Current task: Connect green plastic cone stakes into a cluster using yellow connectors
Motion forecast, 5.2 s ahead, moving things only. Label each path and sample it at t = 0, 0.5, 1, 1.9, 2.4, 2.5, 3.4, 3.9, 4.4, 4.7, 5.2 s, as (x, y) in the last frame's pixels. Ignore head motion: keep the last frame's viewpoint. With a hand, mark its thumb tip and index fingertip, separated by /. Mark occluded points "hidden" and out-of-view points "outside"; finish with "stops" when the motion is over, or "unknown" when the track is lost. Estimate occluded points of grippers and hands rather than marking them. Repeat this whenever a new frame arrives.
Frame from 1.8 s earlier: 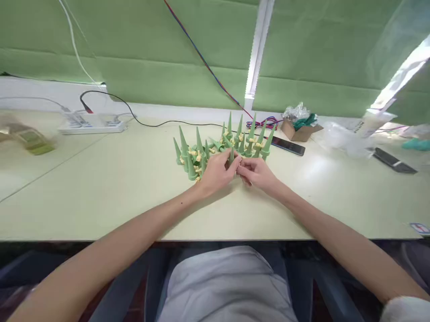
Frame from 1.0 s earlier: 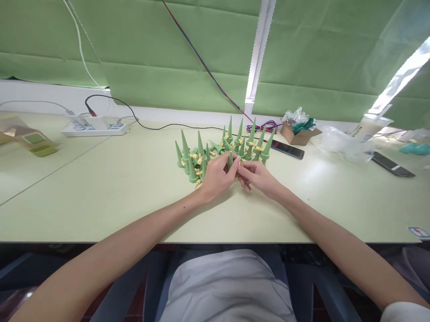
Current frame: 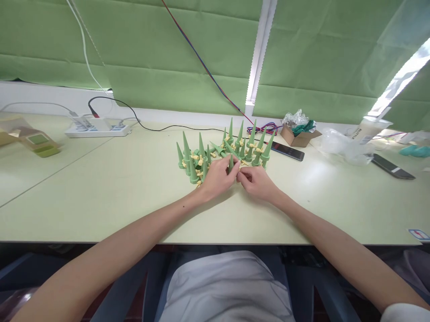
left hand: (239, 163)/(238, 170) (240, 163)/(238, 170) (240, 164)/(238, 170) (240, 169)/(237, 177) stops
right hand: (239, 175)/(244, 185) (238, 175)/(242, 186) (238, 176)/(244, 186) (238, 180)/(247, 188) (238, 182)/(243, 192) (238, 182)/(243, 193) (237, 186)/(244, 195) (237, 187)/(245, 195) (237, 187)/(245, 195) (237, 188)/(245, 196) (237, 185)/(243, 193)

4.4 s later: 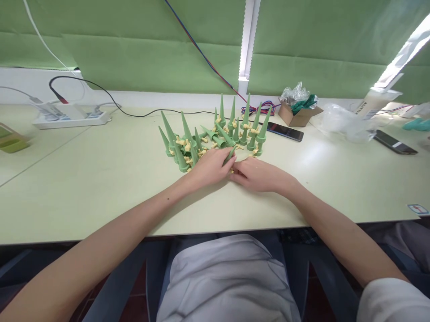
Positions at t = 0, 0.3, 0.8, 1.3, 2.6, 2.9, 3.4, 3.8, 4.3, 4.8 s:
green plastic cone stake: (228, 157) (228, 158) (228, 157) (221, 149) (225, 150) (226, 150) (228, 151) (227, 152) (224, 155) (224, 159)
left hand: (235, 157)/(232, 165) (235, 158)/(232, 165) (235, 156)/(231, 165) (230, 146)/(228, 156) (234, 148)/(232, 154) (233, 148)/(232, 155) (235, 150)/(237, 155) (237, 150)/(236, 156) (234, 147)/(232, 154) (235, 150)/(228, 159)
right hand: (231, 174)/(240, 182) (231, 175)/(240, 182) (231, 171)/(238, 179) (231, 162)/(236, 173) (231, 148)/(241, 163) (232, 147)/(241, 163) (232, 151)/(242, 163) (230, 152)/(242, 165) (232, 155)/(240, 170) (230, 159)/(239, 172)

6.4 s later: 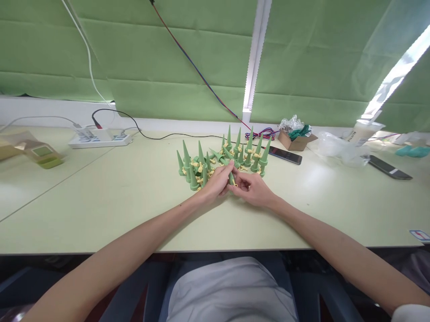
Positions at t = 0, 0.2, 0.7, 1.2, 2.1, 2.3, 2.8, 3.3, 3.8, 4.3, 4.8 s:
small yellow connector: hidden hidden hidden (256, 183) (256, 183) (256, 183) hidden hidden hidden hidden (241, 171)
left hand: (237, 159)/(238, 177) (239, 159)/(237, 178) (240, 160)/(241, 177) (245, 176)/(239, 186) (234, 161)/(235, 163) (237, 165)/(236, 166) (240, 172)/(237, 164) (243, 180)/(238, 164) (244, 179)/(238, 180) (242, 179)/(237, 180) (242, 176)/(236, 180)
right hand: (230, 188)/(244, 190) (231, 188)/(243, 189) (230, 189)/(243, 190) (250, 159)/(256, 167) (253, 170)/(247, 173) (255, 175)/(248, 177) (249, 176)/(242, 176) (243, 175)/(236, 178) (244, 176)/(239, 181) (243, 174)/(238, 179) (244, 167)/(241, 171)

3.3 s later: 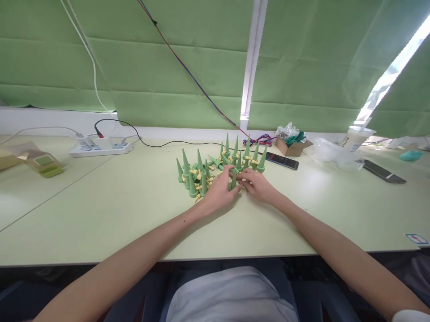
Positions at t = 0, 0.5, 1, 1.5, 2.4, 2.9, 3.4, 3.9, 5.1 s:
left hand: (241, 186)/(236, 171) (243, 185)/(237, 187) (241, 185)/(236, 186) (240, 182)/(235, 186) (240, 175)/(235, 181) (237, 173)/(231, 178) (239, 175)/(235, 180) (241, 178)/(236, 183) (244, 182)/(240, 188)
right hand: (241, 181)/(235, 185) (243, 182)/(238, 187) (242, 181)/(237, 185) (242, 174)/(239, 177) (241, 175)/(240, 176) (242, 172)/(242, 174) (239, 176)/(239, 178) (238, 177)/(240, 181) (240, 175)/(245, 186)

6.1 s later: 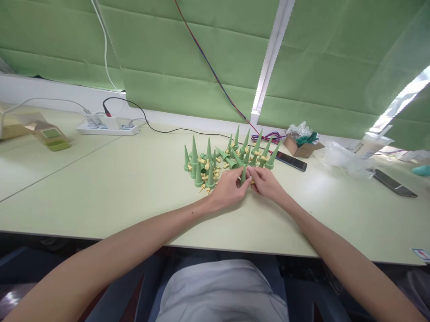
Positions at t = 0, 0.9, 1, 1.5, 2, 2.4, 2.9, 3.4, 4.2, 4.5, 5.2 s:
right hand: (246, 166)/(253, 182) (247, 166)/(251, 179) (246, 167)/(250, 179) (246, 167)/(251, 180) (246, 168)/(253, 180) (245, 167)/(252, 180) (248, 173)/(253, 183) (252, 180)/(254, 187) (246, 166)/(251, 180) stops

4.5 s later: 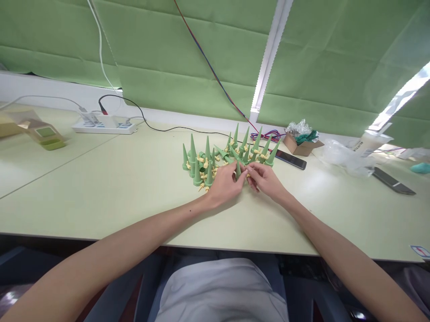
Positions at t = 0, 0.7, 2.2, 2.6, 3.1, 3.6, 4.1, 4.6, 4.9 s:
green plastic cone stake: (239, 172) (242, 175) (243, 178) stops
left hand: (248, 172)/(244, 177) (249, 176)/(244, 182) (249, 180)/(248, 185) (250, 181)/(247, 187) (250, 180)/(248, 186) (250, 178)/(247, 184) (249, 179)/(245, 186) (250, 182)/(247, 188) (249, 180)/(250, 186)
right hand: (245, 166)/(247, 176) (245, 166)/(253, 182) stops

